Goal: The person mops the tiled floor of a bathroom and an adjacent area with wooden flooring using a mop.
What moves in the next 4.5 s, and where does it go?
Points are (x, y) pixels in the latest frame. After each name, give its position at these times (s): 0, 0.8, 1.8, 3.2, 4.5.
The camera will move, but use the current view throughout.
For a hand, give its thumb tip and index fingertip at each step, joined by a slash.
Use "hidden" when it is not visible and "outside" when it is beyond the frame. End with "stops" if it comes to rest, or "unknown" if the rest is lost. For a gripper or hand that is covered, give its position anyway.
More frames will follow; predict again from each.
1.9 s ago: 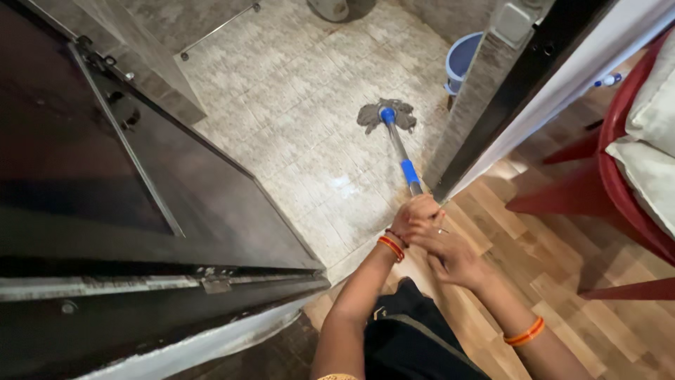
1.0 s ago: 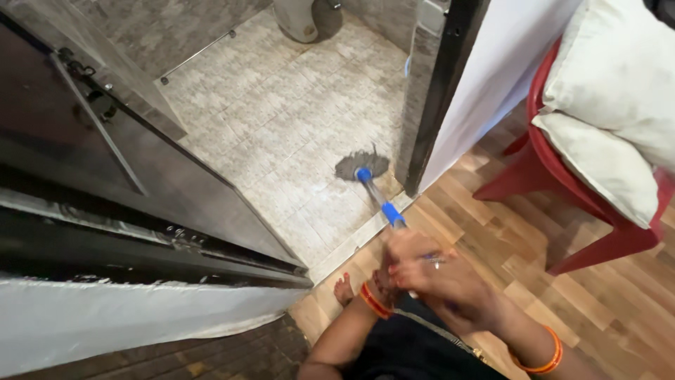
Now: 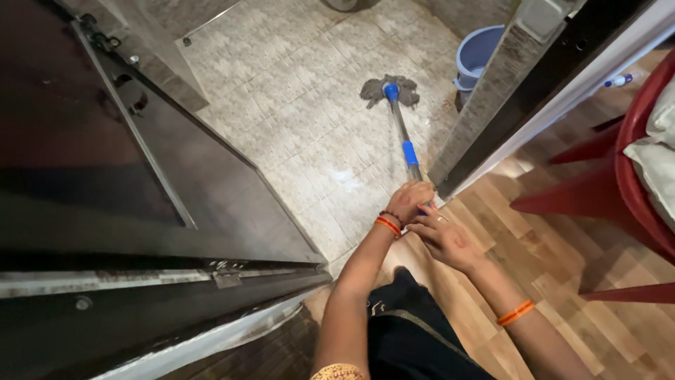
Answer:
blue and steel string mop: (408, 151) (463, 310) (390, 168) (371, 196) (400, 300)
left hand: (430, 206)/(429, 201) (515, 362)/(494, 366) (412, 218)/(414, 215) (412, 239)/(407, 239) (457, 336)/(448, 341)
right hand: (422, 238)/(411, 228) outside (411, 265)/(397, 257) (402, 303)/(390, 302) outside

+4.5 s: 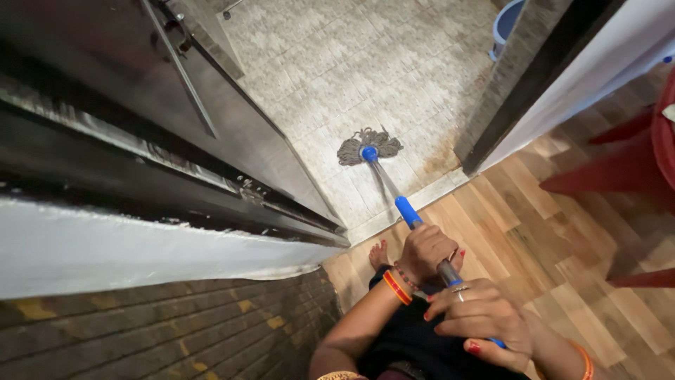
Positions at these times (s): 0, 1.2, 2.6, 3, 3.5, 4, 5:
blue and steel string mop: (405, 208) (364, 136) (359, 123) (385, 149) (483, 235) (463, 179) (456, 173)
left hand: (457, 251)/(448, 255) (395, 184)/(398, 170) (390, 160)/(386, 154) (423, 186)/(413, 180) (539, 287)/(522, 287) (514, 233)/(497, 233) (476, 223)/(474, 211)
right hand: (471, 344)/(442, 331) (396, 223)/(389, 206) (385, 203)/(374, 198) (416, 241)/(405, 233) outside (491, 329)/(511, 324) (476, 284)/(468, 275)

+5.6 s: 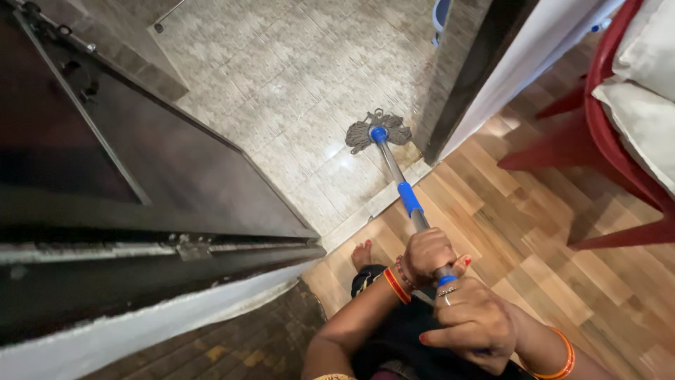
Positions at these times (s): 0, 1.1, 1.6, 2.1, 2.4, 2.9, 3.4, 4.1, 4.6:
blue and steel string mop: (408, 196) (409, 167) (434, 210) (416, 123) (415, 122) (426, 216) (425, 212) (392, 124) (426, 192)
left hand: (464, 258)/(448, 263) (429, 221)/(420, 219) (456, 263)/(447, 265) (428, 173)/(425, 171) (419, 175)/(427, 165) (453, 262)/(443, 261) (454, 255)/(439, 260) (400, 177)/(409, 163) (452, 243)/(446, 236)
right hand: (456, 341)/(430, 337) (399, 276)/(388, 266) (446, 362)/(421, 348) (410, 220)/(402, 208) (415, 219)/(402, 208) (453, 356)/(430, 338) (452, 363)/(424, 363) (401, 224)/(390, 215) (462, 319)/(439, 313)

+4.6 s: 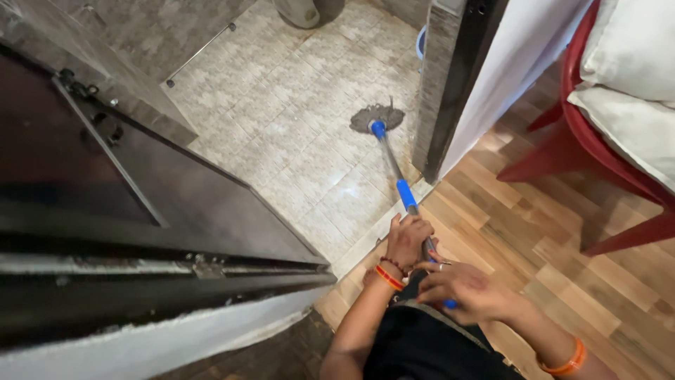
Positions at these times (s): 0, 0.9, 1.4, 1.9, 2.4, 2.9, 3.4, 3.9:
blue and steel string mop: (405, 192) (349, 142) (343, 109) (317, 100) (336, 36) (352, 47) (307, 77) (287, 71)
left hand: (437, 240)/(431, 233) (386, 178)/(375, 183) (366, 154)/(366, 139) (357, 146)/(344, 148) (366, 72)/(358, 78) (372, 95)/(373, 86) (338, 119)/(330, 121) (330, 104)/(316, 113)
right hand: (445, 306)/(422, 299) (357, 231)/(339, 231) (363, 180)/(349, 178) (319, 176)/(311, 179) (339, 98)/(333, 95) (368, 112)/(356, 113) (311, 145)/(295, 145) (292, 128)/(286, 137)

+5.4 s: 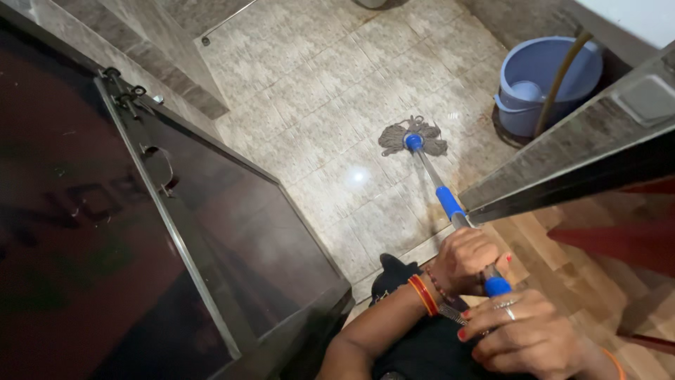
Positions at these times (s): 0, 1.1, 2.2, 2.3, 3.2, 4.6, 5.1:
blue and steel string mop: (447, 201) (492, 169) (419, 81) (428, 91) (506, 198) (481, 169) (491, 164)
left hand: (510, 259)/(489, 264) (524, 227)/(515, 223) (433, 133)/(426, 132) (441, 150)/(437, 143) (546, 270)/(518, 267) (503, 233)/(493, 220) (521, 229)/(501, 230)
right hand: (535, 371)/(494, 362) (545, 278)/(518, 281) (418, 168)/(409, 161) (425, 181)/(418, 175) (526, 332)/(511, 319) (491, 285)/(471, 268) (510, 288)/(485, 282)

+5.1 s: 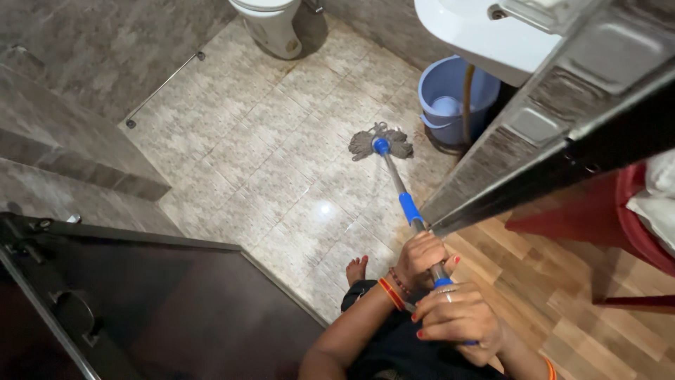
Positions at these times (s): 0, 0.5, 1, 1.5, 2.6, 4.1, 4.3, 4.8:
blue and steel string mop: (408, 206) (379, 146) (394, 177) (403, 243) (382, 165) (369, 150) (374, 154) (394, 220)
left hand: (455, 258)/(438, 264) (404, 200)/(400, 193) (415, 243)/(418, 230) (456, 297)/(431, 297) (403, 224)/(410, 209) (395, 198)/(392, 190) (395, 211)/(402, 194) (444, 280)/(432, 270)
right hand: (450, 338)/(427, 336) (402, 237)/(384, 235) (421, 282)/(406, 279) outside (411, 263)/(394, 256) (392, 235)/(378, 231) (403, 244)/(388, 242) (442, 334)/(419, 330)

